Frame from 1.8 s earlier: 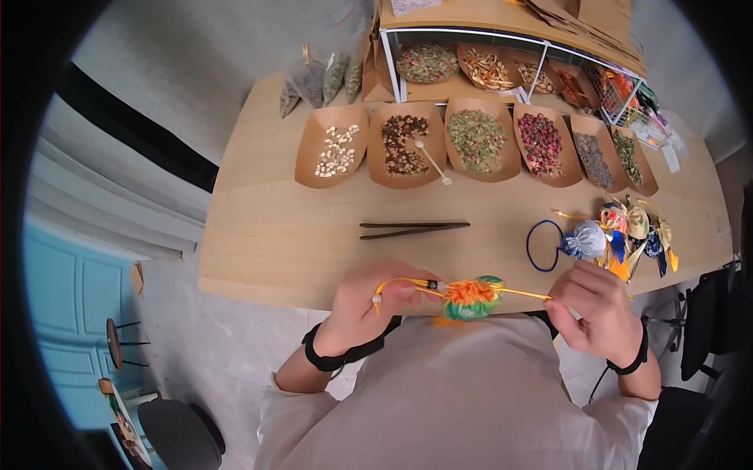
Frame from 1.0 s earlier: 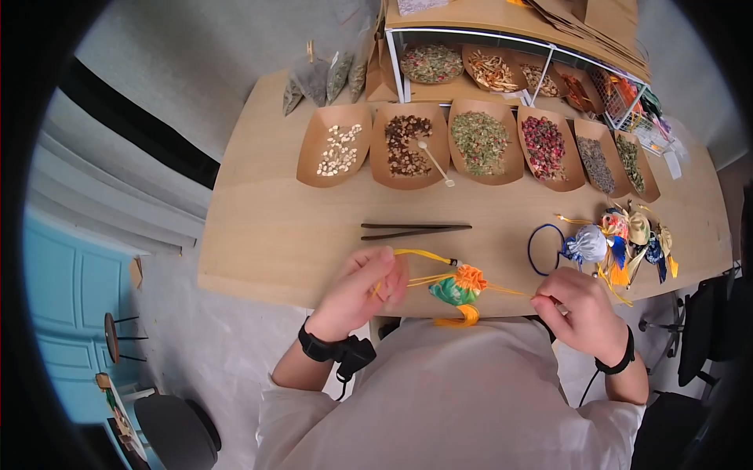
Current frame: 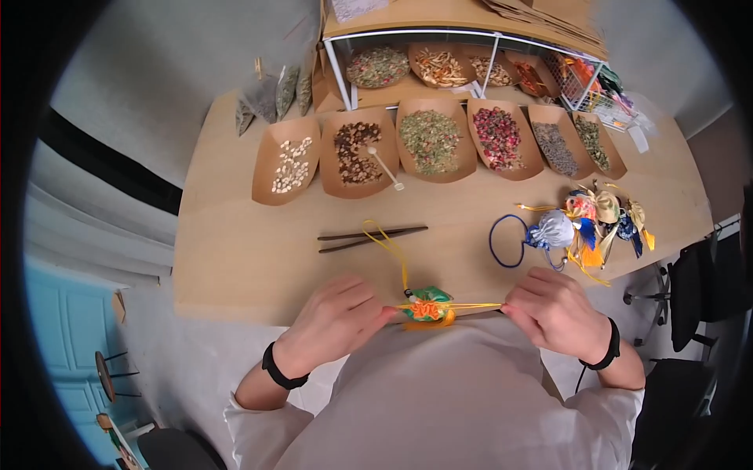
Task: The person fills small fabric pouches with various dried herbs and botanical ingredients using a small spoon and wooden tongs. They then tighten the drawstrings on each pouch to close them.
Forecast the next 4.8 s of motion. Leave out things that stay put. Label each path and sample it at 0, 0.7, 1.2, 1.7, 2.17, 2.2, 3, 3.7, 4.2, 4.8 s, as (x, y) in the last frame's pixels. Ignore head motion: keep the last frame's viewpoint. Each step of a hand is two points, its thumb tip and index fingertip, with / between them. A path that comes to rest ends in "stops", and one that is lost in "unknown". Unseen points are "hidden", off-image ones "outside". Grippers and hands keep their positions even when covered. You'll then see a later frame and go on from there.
green and orange pouch with yellow tassel: (428, 305) (438, 303) (465, 281) (526, 241) (516, 235) (516, 235) (516, 235) (516, 235) (516, 234) (504, 236)
left hand: (393, 319)/(363, 322) (432, 320)/(430, 307) (445, 272)/(442, 273) (434, 295)/(451, 265) (407, 307)/(406, 266) (408, 305)/(406, 266) (408, 313)/(419, 266) (382, 281)/(383, 257) (439, 264)/(444, 252) (476, 244)/(471, 228)
right hand: (509, 311)/(520, 310) (444, 319)/(429, 260) (482, 292)/(463, 246) (538, 257)/(546, 219) (569, 302)/(576, 292) (567, 304)/(573, 296) (541, 308)/(560, 307) (515, 295)/(531, 306) (532, 237)/(536, 203) (514, 260)/(514, 218)

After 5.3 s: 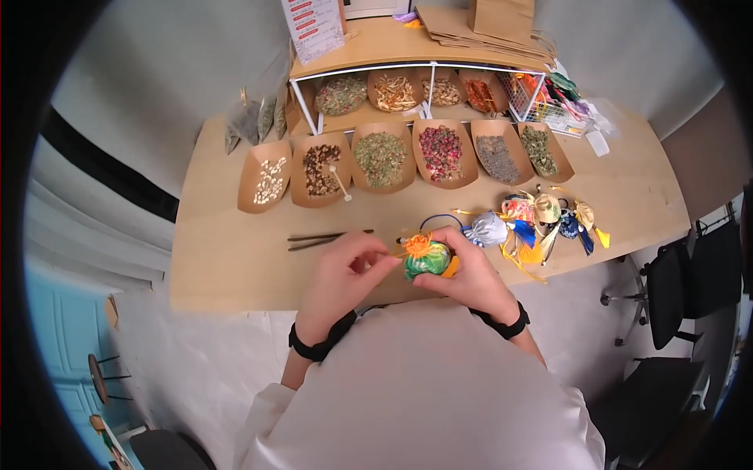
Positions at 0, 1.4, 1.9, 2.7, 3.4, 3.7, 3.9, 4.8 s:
green and orange pouch with yellow tassel: (426, 258) (426, 284) (416, 295) (414, 282) (419, 318) (405, 264) (371, 251) (297, 263)
left hand: (391, 259)/(384, 247) (416, 291)/(408, 284) (409, 308)/(402, 298) (402, 313)/(398, 293) (401, 337)/(391, 328) (376, 304)/(356, 304) (346, 279)/(331, 275) (299, 277)/(300, 207)
right hand: (418, 282)/(428, 243) (426, 294)/(434, 276) (424, 315)/(432, 306) (436, 291)/(440, 290) (430, 331)/(430, 307) (404, 274)/(408, 254) (381, 254)/(377, 240) (353, 242)/(339, 220)

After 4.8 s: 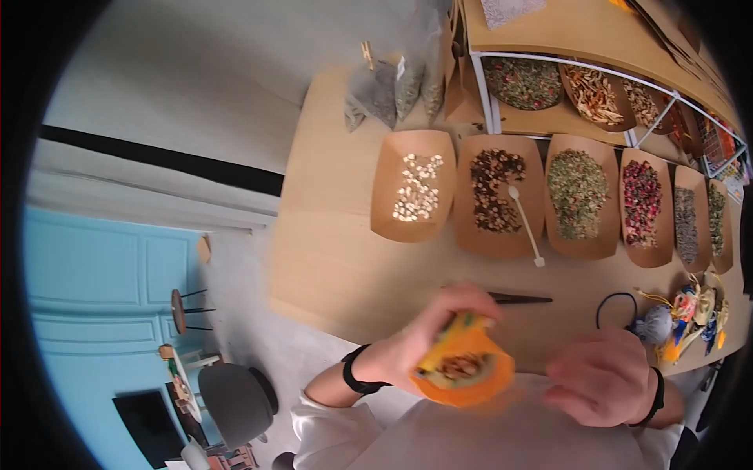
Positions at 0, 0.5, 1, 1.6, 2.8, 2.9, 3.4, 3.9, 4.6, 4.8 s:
green and orange pouch with yellow tassel: (462, 364) (368, 208) (398, 200) (398, 205) (353, 228) (355, 242) (515, 369) (470, 375) (399, 300) (395, 301)
dark wooden tongs: (515, 298) (515, 298) (515, 298) (515, 298) (515, 298) (515, 298) (515, 298) (515, 298) (492, 295) (518, 294)
left hand: (464, 394)/(489, 308) (376, 225)/(365, 182) (367, 205)/(394, 167) (358, 199)/(388, 166) (398, 270)/(402, 178) (387, 299)/(429, 203) (514, 410)/(559, 334) (445, 379)/(454, 376) (418, 337)/(431, 303) (412, 332)/(418, 294)
right hand: (549, 385)/(549, 375) (566, 369)/(566, 354) (559, 368)/(561, 352) (560, 367)/(563, 351) (566, 364)/(566, 348) (559, 374)/(561, 356) (526, 401)/(531, 381) (516, 397)/(512, 365) (545, 307)/(543, 299) (600, 322)/(604, 305)

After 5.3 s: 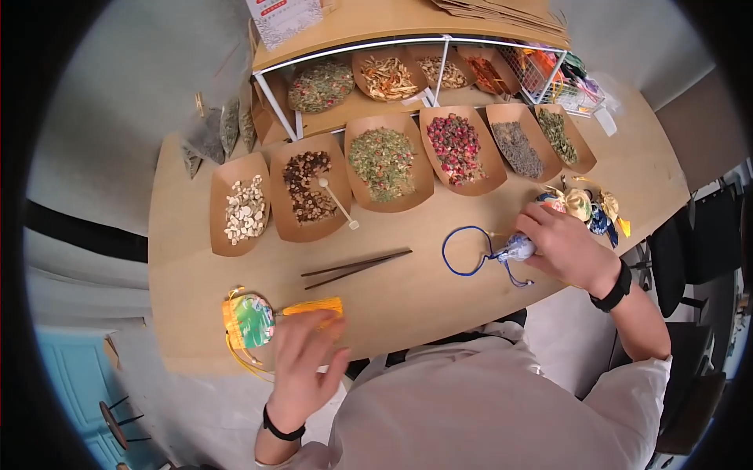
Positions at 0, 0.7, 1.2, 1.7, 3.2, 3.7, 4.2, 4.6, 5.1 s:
blue and white pouch with blue tassel: (521, 244) (460, 315) (446, 331) (426, 343) (411, 339) (423, 332) (391, 356) (369, 340) (275, 212)
left hand: (344, 352)/(340, 324) (390, 335)/(380, 314) (420, 351)/(410, 332) (400, 365)/(401, 363) (395, 369)/(392, 365) (393, 371)/(393, 374) (421, 403)/(390, 276) (397, 380)/(382, 299) (274, 237)/(263, 194)
right hand: (531, 257)/(522, 231) (452, 348)/(463, 302) (439, 359)/(455, 315) (435, 363)/(443, 311) (444, 373)/(436, 351) (451, 335)/(448, 312) (450, 371)/(439, 370) (423, 362)/(404, 350) (438, 348)/(429, 326)

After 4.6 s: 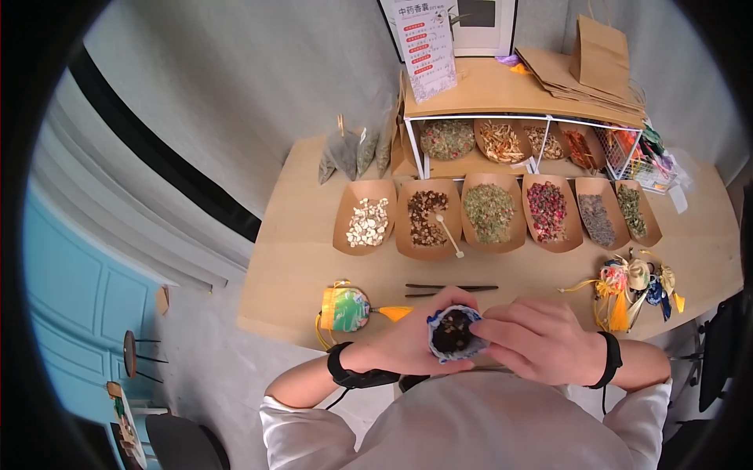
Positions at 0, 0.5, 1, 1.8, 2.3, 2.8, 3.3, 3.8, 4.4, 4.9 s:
blue and white pouch with blue tassel: (454, 333) (398, 229) (410, 222) (425, 216) (429, 213) (419, 209) (411, 237) (475, 301) (497, 315) (480, 319)
left hand: (464, 371)/(473, 304) (394, 247)/(395, 212) (391, 229)/(407, 201) (417, 200)/(427, 190) (420, 202)/(424, 195) (406, 211)/(410, 195) (425, 267)/(420, 222) (497, 320)/(480, 262) (495, 352)/(498, 282) (479, 328)/(461, 291)
right hand: (492, 350)/(484, 331) (499, 362)/(497, 343) (494, 366)/(495, 347) (494, 374)/(495, 357) (495, 378)/(496, 363) (495, 378)/(495, 363) (490, 365)/(493, 329) (471, 353)/(499, 288) (507, 330)/(511, 311) (496, 328)/(495, 315)

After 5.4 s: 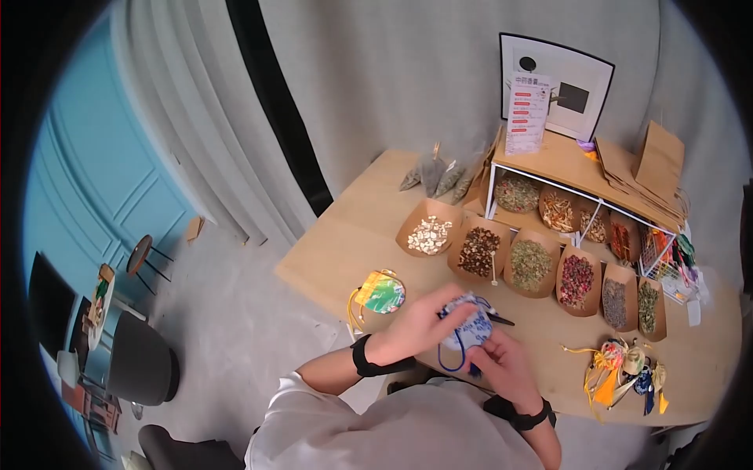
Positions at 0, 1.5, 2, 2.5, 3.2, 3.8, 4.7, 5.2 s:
blue and white pouch with blue tassel: (467, 324) (382, 296) stops
red patterned pouch with yellow top and tassel: (611, 356) (611, 356) (609, 351) (606, 346) (599, 333) (581, 328) (547, 312) (559, 307)

